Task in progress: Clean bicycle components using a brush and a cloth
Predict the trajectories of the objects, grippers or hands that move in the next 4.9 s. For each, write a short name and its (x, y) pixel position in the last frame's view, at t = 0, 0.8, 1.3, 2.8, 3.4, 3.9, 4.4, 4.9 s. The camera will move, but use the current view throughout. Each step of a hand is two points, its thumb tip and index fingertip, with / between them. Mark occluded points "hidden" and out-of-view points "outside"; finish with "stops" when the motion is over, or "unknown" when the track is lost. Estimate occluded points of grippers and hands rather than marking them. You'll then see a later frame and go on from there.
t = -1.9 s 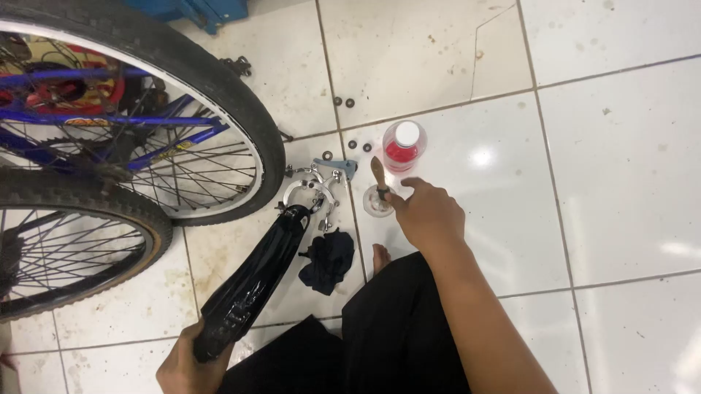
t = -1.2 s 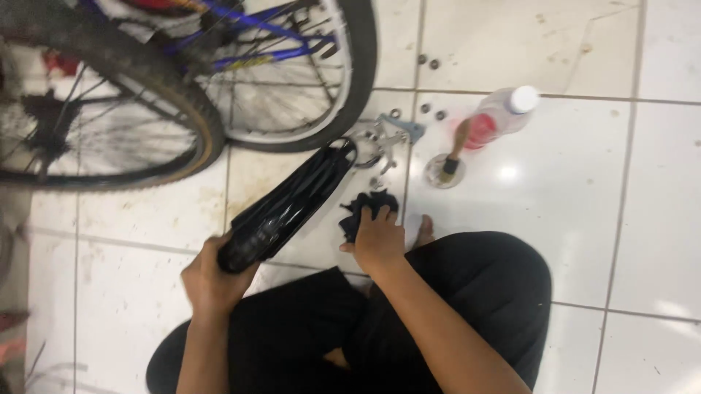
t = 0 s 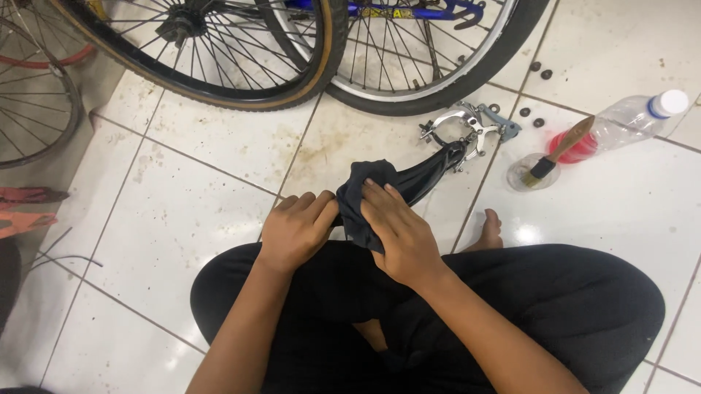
black plastic bicycle fender: (403, 186) (371, 187) (380, 185) (384, 184) (373, 170) (367, 158) (376, 156) (380, 158)
dark cleaning cloth: (361, 197) (405, 157) (415, 162) (452, 136) (442, 143) (417, 141) (369, 172) (352, 184)
left hand: (333, 205)/(332, 212) (324, 205)/(326, 196) (331, 200)/(331, 195) (329, 203)/(319, 198) (324, 204)/(313, 194) (326, 205)/(305, 187) (323, 204)/(319, 183) (327, 201)/(323, 181)
right hand: (366, 224)/(353, 197) (389, 206)/(395, 182) (403, 192)/(415, 167) (452, 175)/(461, 132) (427, 186)/(436, 151) (400, 204)/(398, 172) (378, 222)/(362, 202) (376, 211)/(354, 197)

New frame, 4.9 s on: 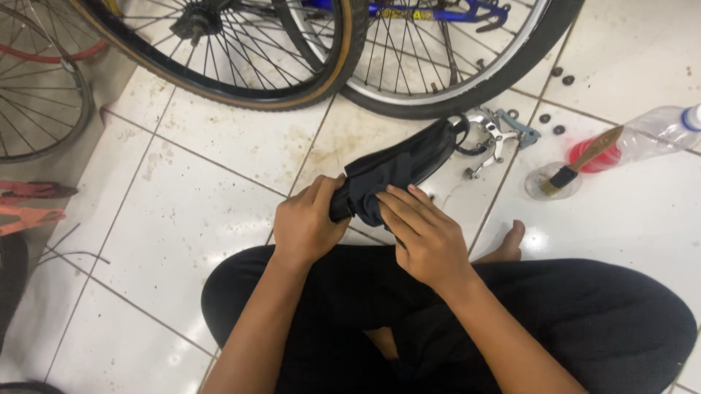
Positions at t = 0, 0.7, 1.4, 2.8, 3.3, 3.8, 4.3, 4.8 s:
black plastic bicycle fender: (400, 164) (394, 174) (432, 154) (424, 162) (416, 164) (429, 193) (455, 201) (435, 193)
dark cleaning cloth: (375, 192) (432, 151) (399, 180) (414, 175) (382, 189) (378, 208) (387, 210) (385, 190)
left hand: (343, 206)/(341, 186) (351, 214)/(337, 187) (356, 228)/(341, 193) (352, 217)/(340, 196) (352, 210)/(349, 188) (360, 222)/(369, 195) (363, 224)/(378, 187) (341, 229)/(342, 172)
right hand: (397, 220)/(374, 205) (433, 198)/(431, 173) (394, 231)/(380, 211) (421, 218)/(405, 199) (420, 218)/(401, 194) (395, 214)/(376, 200) (401, 208)/(377, 202) (408, 226)/(380, 199)

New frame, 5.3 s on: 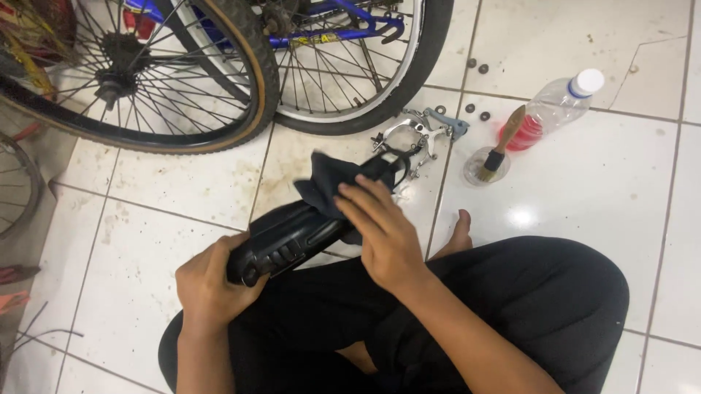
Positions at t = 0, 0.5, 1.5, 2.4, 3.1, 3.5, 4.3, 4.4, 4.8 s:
black plastic bicycle fender: (309, 224) (316, 215) (319, 181) (347, 158) (329, 171) (340, 189) (344, 203) (343, 201) (330, 192)
dark cleaning cloth: (331, 186) (365, 171) (271, 230) (325, 209) (343, 182) (389, 153) (378, 198) (376, 191) (333, 206)
left hand: (260, 265)/(244, 237) (274, 259)/(254, 231) (313, 278)/(297, 251) (302, 265)/(294, 244) (304, 249)/(285, 220) (304, 252)/(286, 233) (297, 253)/(287, 233) (297, 251)/(289, 232) (298, 253)/(283, 221)
right hand: (361, 221)/(338, 198) (383, 192)/(366, 164) (307, 261)/(280, 246) (365, 205)/(335, 196) (324, 226)/(340, 185) (387, 168)/(392, 150) (378, 178)/(384, 158) (382, 169)/(387, 152) (331, 223)/(327, 212)

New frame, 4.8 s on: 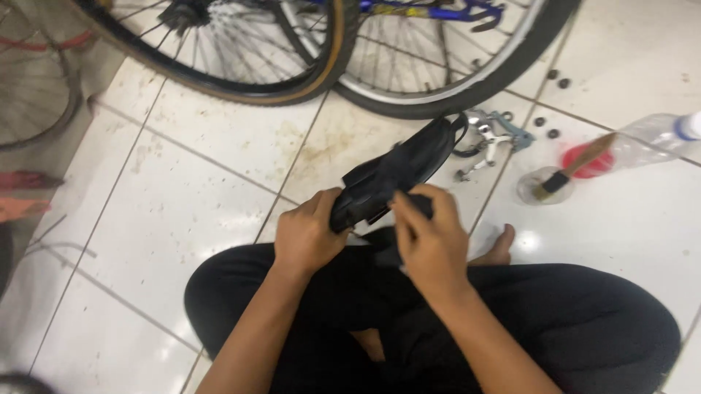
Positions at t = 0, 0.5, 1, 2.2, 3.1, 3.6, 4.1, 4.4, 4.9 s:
black plastic bicycle fender: (394, 175) (393, 171) (383, 154) (427, 179) (416, 176) (404, 191) (340, 208) (313, 210) (306, 207)
dark cleaning cloth: (403, 192) (371, 207) (423, 196) (389, 216) (388, 222) (384, 223) (340, 236) (395, 203) (404, 198)
left hand: (345, 228)/(340, 193) (343, 218)/(340, 189) (349, 229)/(353, 236) (361, 250)/(365, 249) (346, 235)/(359, 257) (361, 257)/(309, 159) (222, 217)/(292, 200) (186, 219)/(249, 202) (188, 214)/(246, 198)
right hand: (395, 208)/(396, 196) (364, 234)/(359, 223) (433, 206)/(450, 177) (377, 231)/(374, 205) (399, 231)/(385, 223) (396, 233)/(377, 212) (360, 258)/(336, 238) (401, 244)/(381, 208) (422, 246)/(397, 205)

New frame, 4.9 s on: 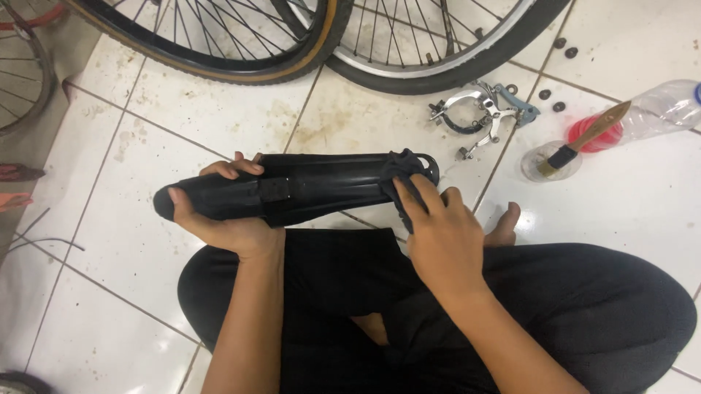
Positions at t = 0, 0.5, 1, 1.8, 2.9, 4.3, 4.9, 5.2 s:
black plastic bicycle fender: (301, 188) (303, 184) (336, 197) (337, 208) (319, 200) (330, 199) stops
dark cleaning cloth: (405, 177) (437, 177) (407, 197) (378, 186) (347, 196) (379, 211) (345, 226) (364, 215)
left hand: (169, 199)/(234, 181) (164, 199)/(221, 179) (229, 189)/(279, 181) (291, 158)/(329, 175) (278, 167)/(322, 184) (221, 176)/(269, 181) (265, 172)/(306, 186) (232, 170)/(274, 178)
right hand: (425, 227)/(398, 184) (446, 232)/(429, 169) (393, 238)/(373, 189) (385, 210)/(370, 178) (366, 222)/(330, 199) (373, 230)/(368, 207) (354, 241)/(341, 200) (369, 240)/(351, 201)

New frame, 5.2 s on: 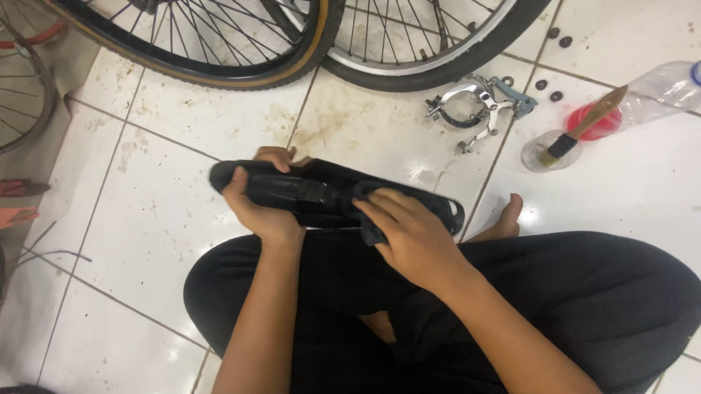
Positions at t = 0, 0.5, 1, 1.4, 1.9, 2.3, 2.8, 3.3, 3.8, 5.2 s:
black plastic bicycle fender: (334, 195) (325, 192) (329, 194) (332, 200) (345, 197) (355, 193) (339, 195) (418, 141) (410, 155) (416, 130)
dark cleaning cloth: (370, 213) (373, 199) (384, 198) (359, 215) (361, 228) (347, 228) (364, 213) (435, 153) (441, 161) (396, 188)
left hand: (237, 172)/(279, 179) (214, 178)/(259, 179) (220, 179)/(263, 181) (249, 175)/(289, 184) (274, 175)/(314, 186) (263, 178)/(310, 184) (219, 205)/(292, 186) (310, 155)/(328, 177) (364, 204)/(355, 242) (320, 162)/(379, 218)
right hand: (376, 238)/(357, 200) (379, 232)/(359, 191) (386, 221)/(368, 195) (374, 231)/(341, 203) (368, 232)/(342, 199) (349, 233)/(328, 198) (370, 236)/(346, 205) (422, 174)/(404, 167) (411, 196)/(405, 196) (399, 199)/(410, 149)

